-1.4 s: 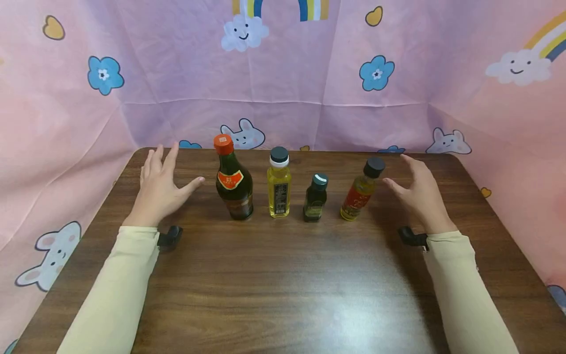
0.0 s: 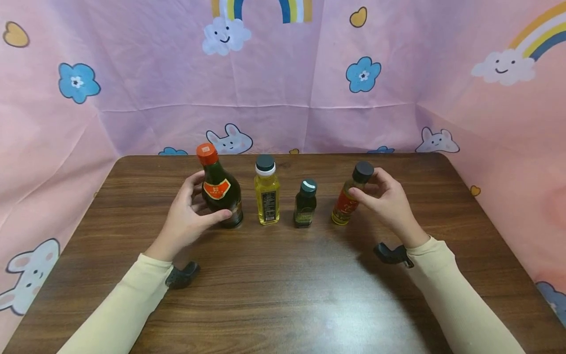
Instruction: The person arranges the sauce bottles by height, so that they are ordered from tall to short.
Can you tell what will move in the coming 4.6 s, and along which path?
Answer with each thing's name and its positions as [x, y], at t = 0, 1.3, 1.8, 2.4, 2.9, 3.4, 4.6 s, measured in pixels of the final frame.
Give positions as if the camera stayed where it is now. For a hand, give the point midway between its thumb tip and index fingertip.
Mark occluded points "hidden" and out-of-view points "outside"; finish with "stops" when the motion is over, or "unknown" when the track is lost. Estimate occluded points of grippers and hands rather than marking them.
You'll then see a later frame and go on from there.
large dark green bottle with red cap: [221, 191] [215, 185] [208, 166] [217, 159] stops
left hand: [210, 191] [207, 186] [200, 166] [209, 158] [205, 158] [207, 161] [253, 190]

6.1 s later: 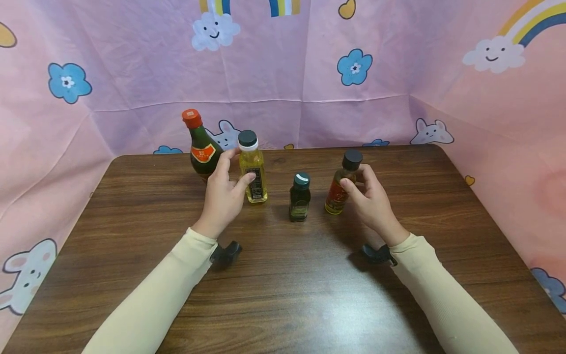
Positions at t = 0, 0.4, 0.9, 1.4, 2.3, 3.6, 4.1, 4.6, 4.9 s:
oil bottle with red label and black cap: [341, 185] [342, 185] [341, 185] [341, 185] [342, 185] [302, 162] [292, 165] stops
right hand: [335, 174] [335, 174] [335, 175] [336, 175] [335, 174] [294, 153] [282, 156] [286, 152] [306, 155]

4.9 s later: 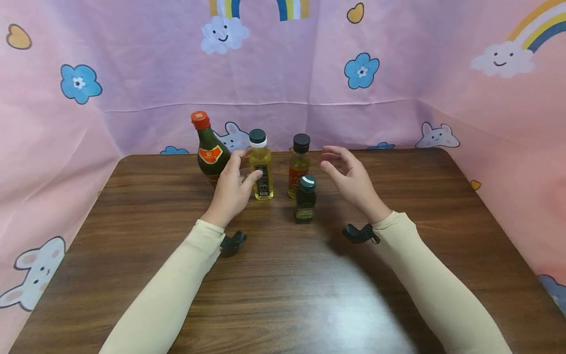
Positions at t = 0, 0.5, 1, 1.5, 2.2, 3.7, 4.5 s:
small dark green bottle: [305, 200] [305, 200] [305, 200] [308, 201] [337, 184] [335, 174] [335, 175]
right hand: [313, 157] [297, 186] [297, 190] [299, 192] [330, 174] [328, 162] [327, 163]

